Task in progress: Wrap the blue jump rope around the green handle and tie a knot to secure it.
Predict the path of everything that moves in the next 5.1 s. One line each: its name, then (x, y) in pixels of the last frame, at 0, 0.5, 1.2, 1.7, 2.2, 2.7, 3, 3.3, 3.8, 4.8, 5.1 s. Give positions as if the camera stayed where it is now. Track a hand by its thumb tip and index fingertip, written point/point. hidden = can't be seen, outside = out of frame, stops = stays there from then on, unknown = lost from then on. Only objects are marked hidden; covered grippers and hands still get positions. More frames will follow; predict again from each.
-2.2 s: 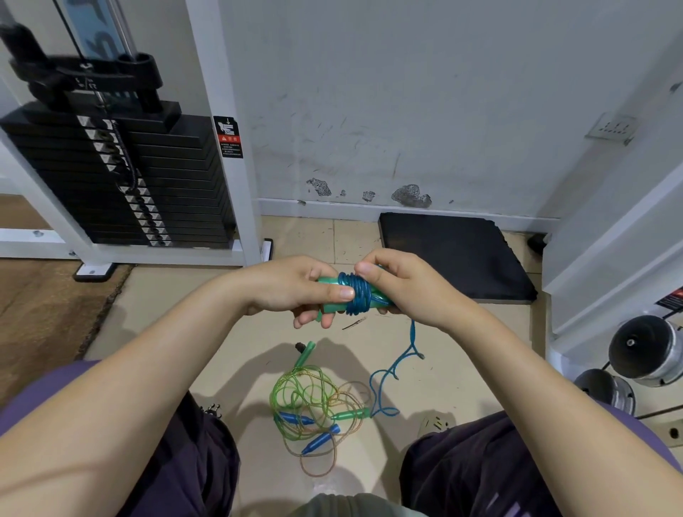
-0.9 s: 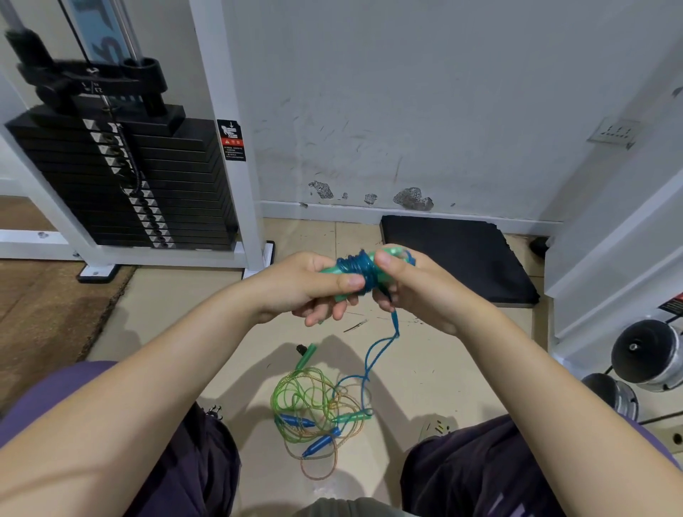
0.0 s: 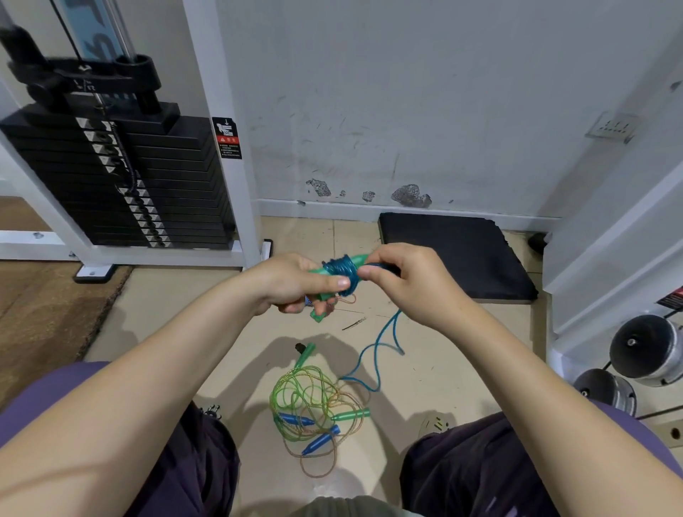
blue jump rope with green handles: (341, 274) (354, 307) (351, 253) (336, 257) (343, 277) (315, 226) (329, 246) (353, 274) (359, 306) stops
left hand: (350, 279)/(337, 299) (359, 321)/(336, 331) (350, 250)/(342, 283) (343, 261)/(325, 283) (354, 280)/(332, 304) (321, 223)/(318, 252) (338, 246)/(323, 272) (358, 273)/(340, 301) (369, 309)/(336, 329) (381, 314)/(329, 339) (372, 322)/(345, 333)
right hand: (359, 269)/(362, 275) (344, 277)/(363, 280) (361, 247)/(348, 252) (352, 266)/(363, 281) (352, 271)/(368, 281) (338, 278)/(346, 295) (358, 259)/(366, 277) (375, 251)/(378, 265) (355, 272)/(359, 285) stops

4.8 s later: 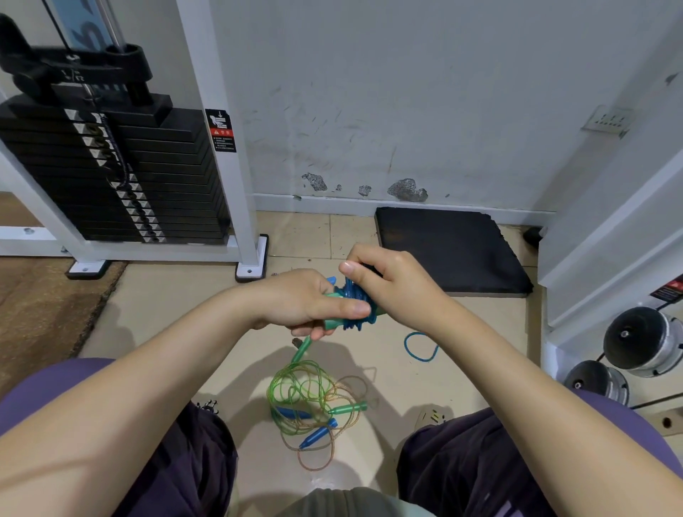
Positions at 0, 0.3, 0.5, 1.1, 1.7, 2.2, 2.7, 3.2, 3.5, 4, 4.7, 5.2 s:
blue jump rope with green handles: (356, 303) (359, 301) (361, 301) (354, 269) (333, 228) (321, 233) (346, 309) (340, 311) (339, 314) (341, 302) (342, 296) (342, 285)
left hand: (378, 307)/(326, 332) (369, 315)/(342, 326) (368, 316)/(341, 321) (364, 268)/(341, 298) (343, 246)/(333, 264) (337, 246)/(321, 270) (350, 334)/(319, 338) (335, 336)/(320, 339) (339, 337)/(348, 323) (354, 319)/(352, 304) (357, 313)/(360, 290) (359, 290)/(364, 257)
right hand: (343, 264)/(358, 283) (347, 264)/(359, 280) (352, 265)/(365, 275) (354, 246)/(358, 261) (364, 251)/(364, 258) (356, 260)/(375, 276) (340, 289)/(355, 288) (335, 281)/(349, 289) (331, 295)/(351, 295) (344, 285)/(353, 291) (352, 282)/(378, 267) (366, 249)/(365, 272)

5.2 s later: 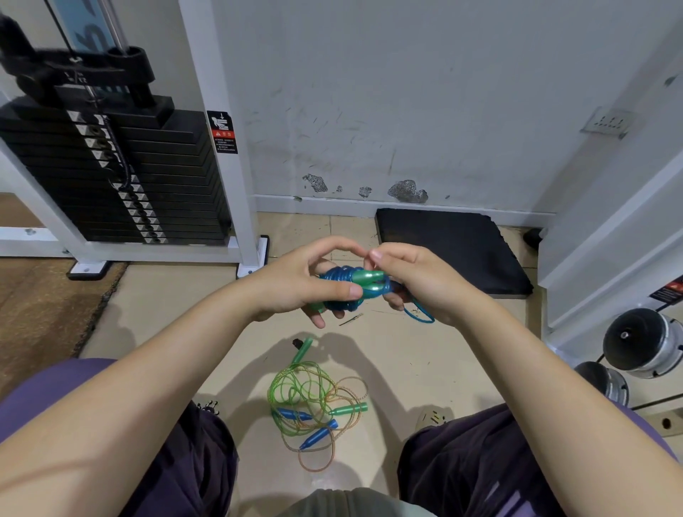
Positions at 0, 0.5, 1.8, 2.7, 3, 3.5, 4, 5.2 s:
blue jump rope with green handles: (344, 286) (319, 247) (336, 265) (339, 266) (342, 267) (340, 271) (344, 271) (337, 289)
left hand: (361, 291)/(365, 259) (326, 230)/(322, 229) (351, 251)/(349, 246) (354, 243)/(352, 248) (356, 245)/(353, 253) (357, 249)/(359, 255) (362, 246)/(365, 254) (361, 284)/(345, 280)
right hand: (367, 251)/(366, 273) (372, 266)/(363, 270) (378, 238)/(386, 228) (364, 244)/(380, 233) (364, 245)/(369, 235) (363, 246)/(373, 240) (369, 241)/(374, 235) (383, 238)/(378, 236)

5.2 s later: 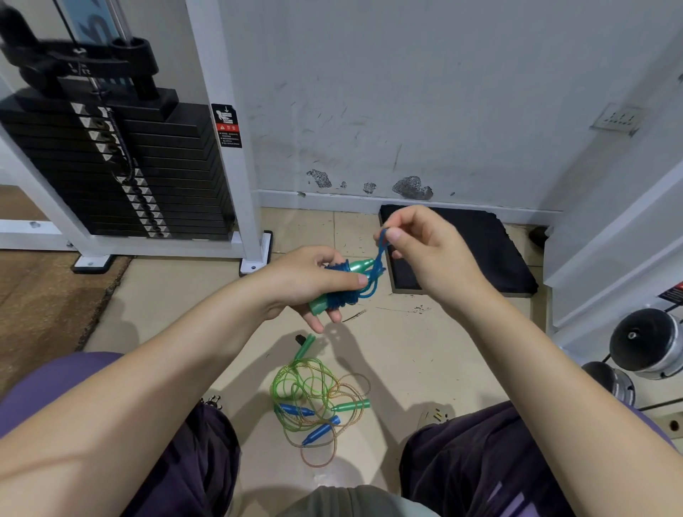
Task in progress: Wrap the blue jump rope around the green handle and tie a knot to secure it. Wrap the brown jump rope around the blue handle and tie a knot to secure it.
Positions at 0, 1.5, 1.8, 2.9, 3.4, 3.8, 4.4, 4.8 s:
blue jump rope with green handles: (343, 286) (336, 306) (336, 311) (347, 275) (331, 267) (335, 307) stops
left hand: (367, 281)/(351, 277) (379, 278)/(378, 285) (379, 279)/(374, 298) (371, 253)/(367, 266) (330, 267)/(321, 265) (336, 308)/(326, 305) (304, 341)/(297, 339) (304, 364)/(298, 359)
right hand: (390, 234)/(386, 232) (368, 255)/(392, 250) (367, 251)/(379, 259) (401, 191)/(415, 215) (376, 243)/(383, 256) (364, 294)/(369, 298) (337, 326)/(342, 328) (312, 366)/(316, 364)

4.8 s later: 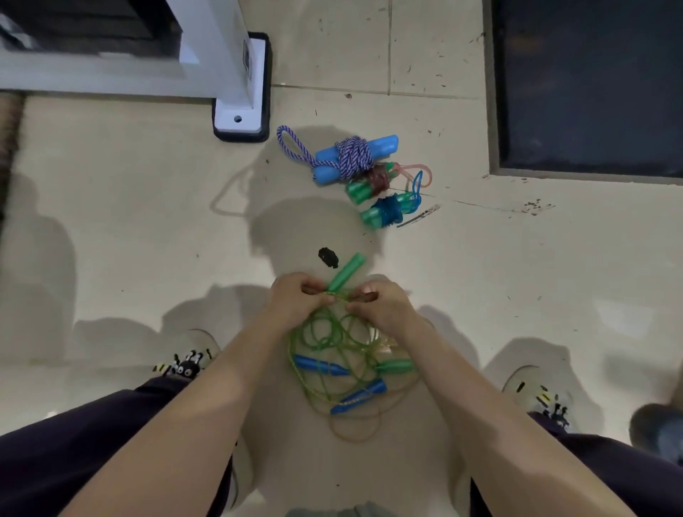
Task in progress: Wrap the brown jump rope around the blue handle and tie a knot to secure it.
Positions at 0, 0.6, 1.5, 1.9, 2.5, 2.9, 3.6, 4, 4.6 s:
green jump rope with green handles: (326, 330) outside hidden hidden hidden hidden hidden hidden hidden
brown jump rope with blue handles: (352, 378) outside hidden hidden hidden hidden hidden hidden hidden
left hand: (334, 300)/(324, 291) (467, 381)/(422, 374) unknown
right hand: (346, 307)/(352, 303) (492, 298)/(481, 331) unknown

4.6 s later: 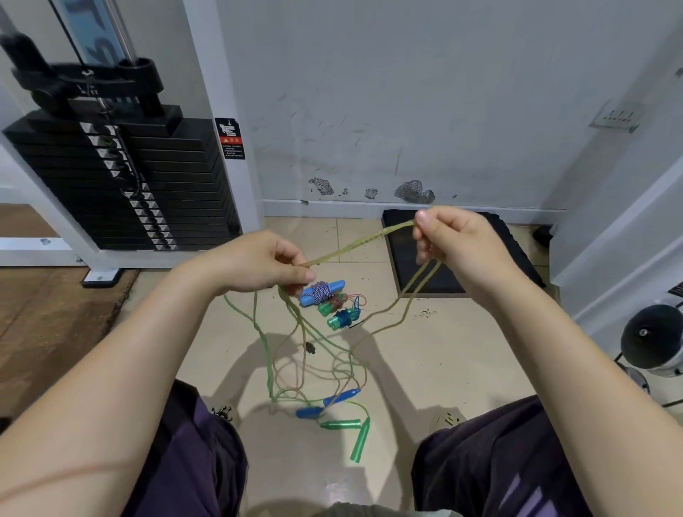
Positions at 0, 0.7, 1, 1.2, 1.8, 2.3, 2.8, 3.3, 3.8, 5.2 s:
green jump rope with green handles: (290, 314) (284, 305) (285, 330) (322, 362) (301, 342) (301, 331) (290, 334) (301, 311) (287, 331) (284, 306)
brown jump rope with blue handles: (379, 320) (412, 321) (401, 324) (389, 336) (401, 331) (388, 352) (383, 339) (415, 353) (397, 347) (407, 347)
left hand: (320, 277)/(306, 288) (310, 271)/(304, 272) (325, 296)/(321, 275) (373, 313)/(378, 262) (346, 275)/(333, 291) (359, 281)/(357, 303) (327, 280)/(330, 286) (312, 244)/(309, 258) (345, 277)/(341, 309) (297, 216)/(303, 238)
right hand: (416, 213)/(415, 237) (426, 218)/(421, 239) (376, 265)/(381, 269) (358, 280)/(362, 284) (406, 220)/(388, 255) (358, 288)/(354, 271) (373, 274)/(375, 287) (378, 280)/(385, 296) (377, 261)/(376, 284) (398, 249)/(405, 278)

